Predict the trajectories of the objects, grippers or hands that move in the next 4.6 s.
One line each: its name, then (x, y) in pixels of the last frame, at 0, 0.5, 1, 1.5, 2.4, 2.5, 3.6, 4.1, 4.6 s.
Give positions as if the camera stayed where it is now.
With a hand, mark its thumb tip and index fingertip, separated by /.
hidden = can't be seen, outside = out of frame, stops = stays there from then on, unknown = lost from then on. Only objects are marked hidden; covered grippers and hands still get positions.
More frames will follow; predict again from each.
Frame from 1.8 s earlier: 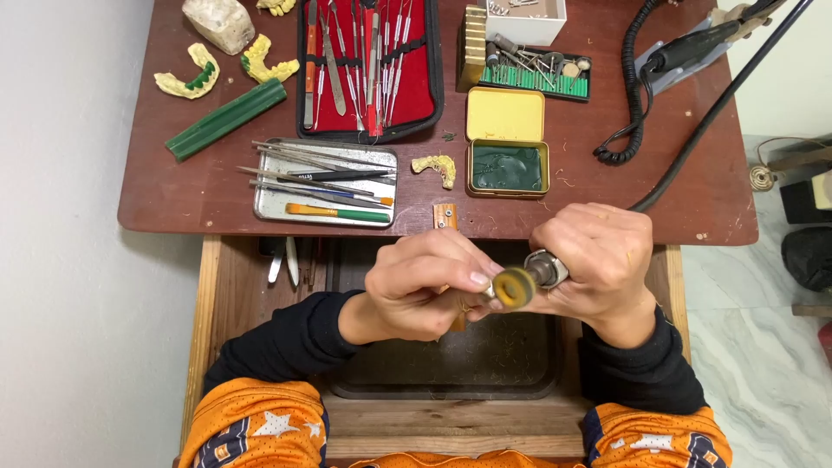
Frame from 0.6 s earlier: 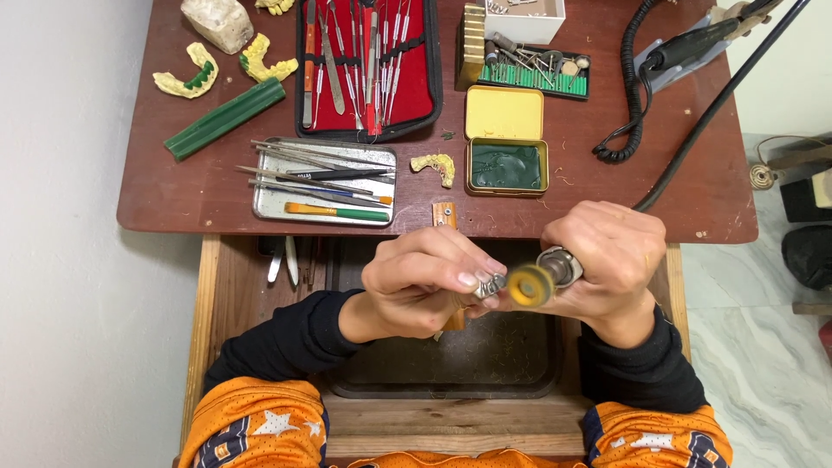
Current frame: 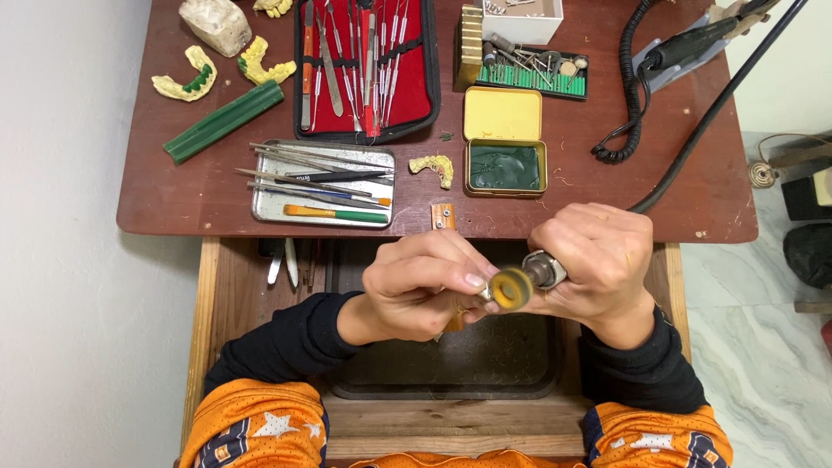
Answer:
rotary handpiece with yellow polishing wheel: (542, 270) (541, 272) (544, 266) (556, 267) (542, 273) (542, 270) (544, 269) (544, 268) (587, 239)
silver dental grill: (485, 292) (485, 293) (488, 290) (487, 285) (486, 295) (484, 294) (486, 288) (487, 290) (292, 389)
left hand: (491, 293)/(481, 293) (492, 292)/(482, 292) (491, 291)/(483, 288) (490, 292)/(475, 285) (492, 293)/(482, 290) (490, 291)/(481, 291) (495, 293)/(484, 284) (497, 294)/(483, 284) (481, 249)/(466, 257)
right hand: (487, 300)/(542, 261) (488, 298)/(543, 265) (488, 297)/(544, 259) (491, 289)/(551, 259) (486, 294)/(541, 261) (483, 296)/(538, 263) (486, 295)/(539, 262) (483, 297)/(540, 262) (487, 273)/(582, 232)

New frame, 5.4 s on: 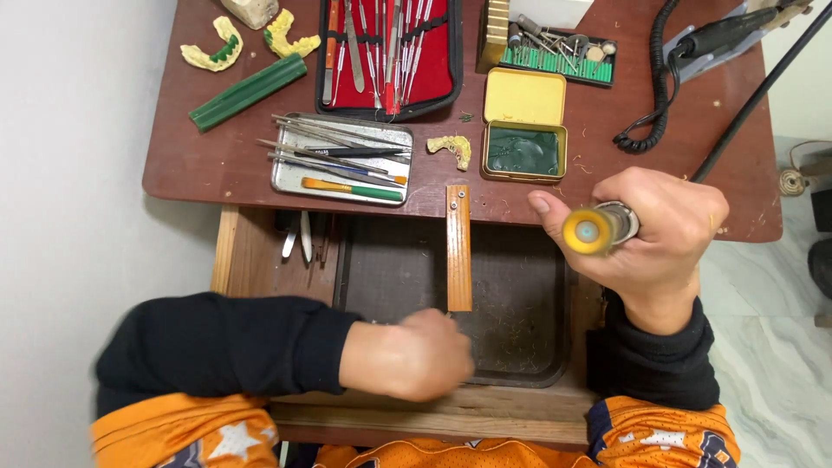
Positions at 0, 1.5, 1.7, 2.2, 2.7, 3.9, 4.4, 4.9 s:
rotary handpiece with yellow polishing wheel: (615, 222) (602, 223) (597, 231) (580, 243) (569, 244) (583, 260) (564, 251) (562, 254)
silver dental grill: hidden (534, 203) (512, 214) (516, 244) (512, 242) (514, 257) (520, 246) (518, 248)
left hand: (433, 373)/(433, 378) (517, 227)/(519, 178) (503, 235)/(490, 164) (512, 268)/(499, 237) (504, 251)/(511, 224) (501, 255)/(522, 234) (508, 254)/(531, 231) (506, 258)/(529, 233)
right hand: (534, 196)/(603, 211) (542, 238)/(590, 203) (508, 264)/(592, 209) (524, 247)/(576, 232) (515, 241)/(568, 236) (513, 265)/(564, 249) (500, 260)/(563, 245) (502, 262)/(561, 247)

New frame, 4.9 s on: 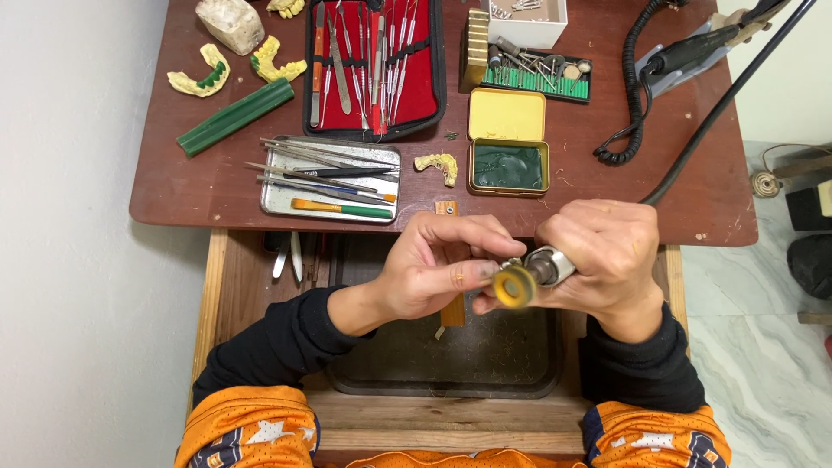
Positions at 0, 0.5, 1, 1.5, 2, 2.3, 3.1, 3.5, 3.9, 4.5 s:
rotary handpiece with yellow polishing wheel: (549, 266) (552, 263) (551, 259) (548, 262) (552, 260) (570, 258) (556, 263) (552, 263) (553, 265) (554, 258)
right hand: (492, 277)/(548, 259) (501, 272)/(555, 254) (497, 271)/(554, 248) (488, 279)/(547, 255) (500, 265)/(558, 251) (508, 259)/(557, 251) (506, 263)/(549, 252) (501, 259)/(548, 250) stops

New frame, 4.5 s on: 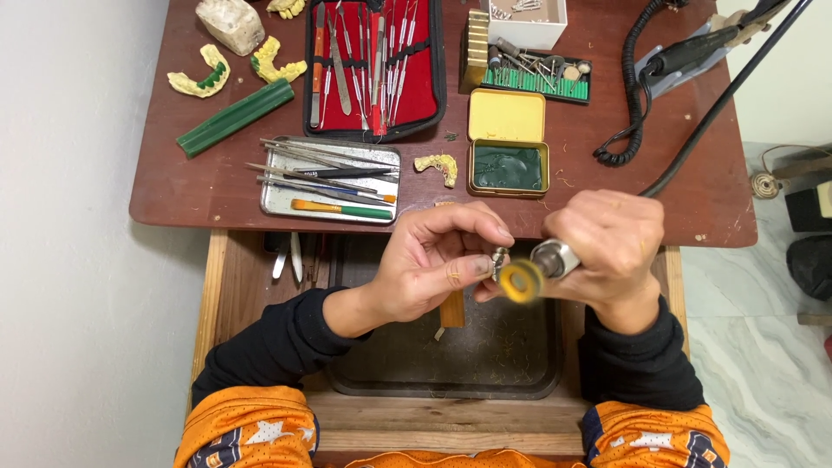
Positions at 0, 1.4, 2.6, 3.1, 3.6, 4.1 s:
rotary handpiece with yellow polishing wheel: (554, 259) (562, 265) (578, 245) (583, 256) (573, 290) (577, 276)
silver dental grill: (499, 263) (504, 280) (496, 256) (499, 246) (507, 248) (508, 237)
left hand: (494, 262)/(507, 241) (500, 282)/(505, 260) (487, 261)/(484, 242) (487, 255)/(477, 216) (498, 247)/(497, 210) (507, 254)/(506, 227)
right hand: (505, 257)/(552, 246) (529, 274)/(564, 246) (500, 241)/(575, 237) (517, 225)/(572, 239) (520, 251)/(520, 221) (515, 241)/(531, 224)

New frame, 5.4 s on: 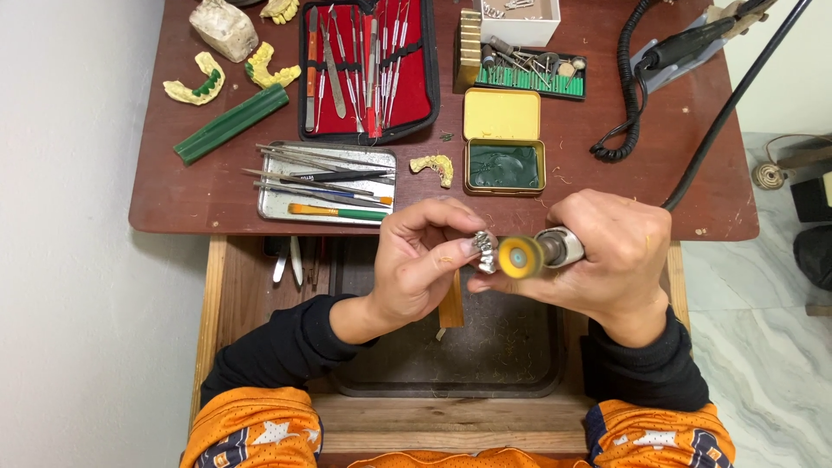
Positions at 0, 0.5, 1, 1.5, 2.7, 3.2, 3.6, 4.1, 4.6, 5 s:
rotary handpiece with yellow polishing wheel: (558, 247) (540, 245) (548, 244) (533, 249) (530, 254) (550, 251) (533, 252) (536, 257) (535, 260) (552, 239)
silver dental grill: (485, 251) (479, 257) (478, 259) (477, 270) (474, 269) (478, 262) (477, 269) (480, 271) (481, 274) (486, 286)
left hand: (474, 244)/(475, 228) (478, 250)/(472, 239) (466, 247)/(469, 239) (477, 251)/(475, 248) (482, 261)/(481, 246) (471, 254)/(476, 242) (480, 258)/(480, 245) (486, 266)/(484, 249) (486, 267)/(485, 249) (480, 277)/(478, 259)
right hand: (472, 285)/(566, 238) (462, 294)/(569, 249) (467, 289)/(567, 244) (461, 296)/(562, 250) (468, 273)/(539, 249) (489, 258)/(550, 247) (471, 260)/(540, 248) (475, 262)/(542, 252) (493, 249)/(541, 257) (497, 238)/(553, 235)

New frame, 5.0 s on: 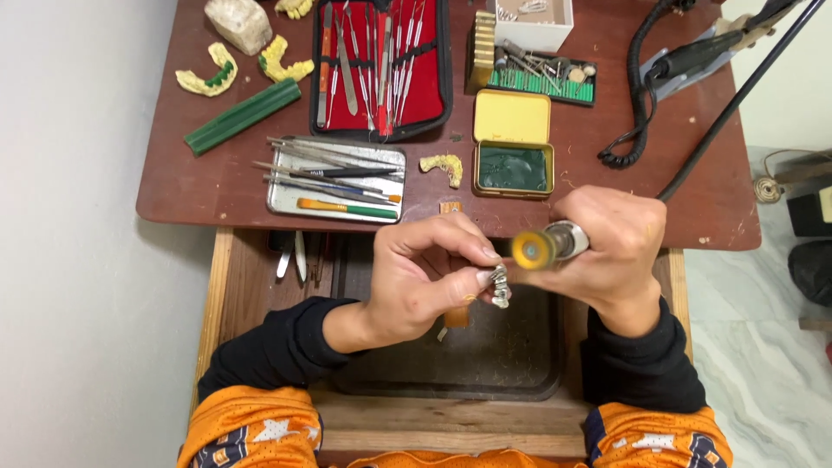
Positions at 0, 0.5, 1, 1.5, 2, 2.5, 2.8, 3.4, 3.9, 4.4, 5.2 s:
rotary handpiece with yellow polishing wheel: (564, 241) (564, 256) (550, 254) (554, 250) (557, 240) (554, 232) (554, 235) (552, 236) (557, 235) (552, 239) (550, 239)
silver dental grill: (499, 285) (500, 272) (496, 274) (490, 248) (498, 248) (508, 252) (499, 238) stops
left hand: (493, 276)/(491, 258) (493, 259)/(492, 242) (498, 262)/(499, 246) (485, 251)/(475, 243) (487, 244)/(483, 242) (494, 246)/(491, 243) (494, 234)/(490, 229) stops
right hand: (509, 238)/(565, 237) (488, 284)/(566, 248) (484, 267)/(555, 250) (471, 272)/(575, 255) (503, 227)/(571, 245) (520, 213)/(566, 237) (498, 222)/(566, 243) (517, 220)/(555, 237) (519, 218)/(557, 236) (513, 223)/(554, 242) (513, 223)/(552, 242)

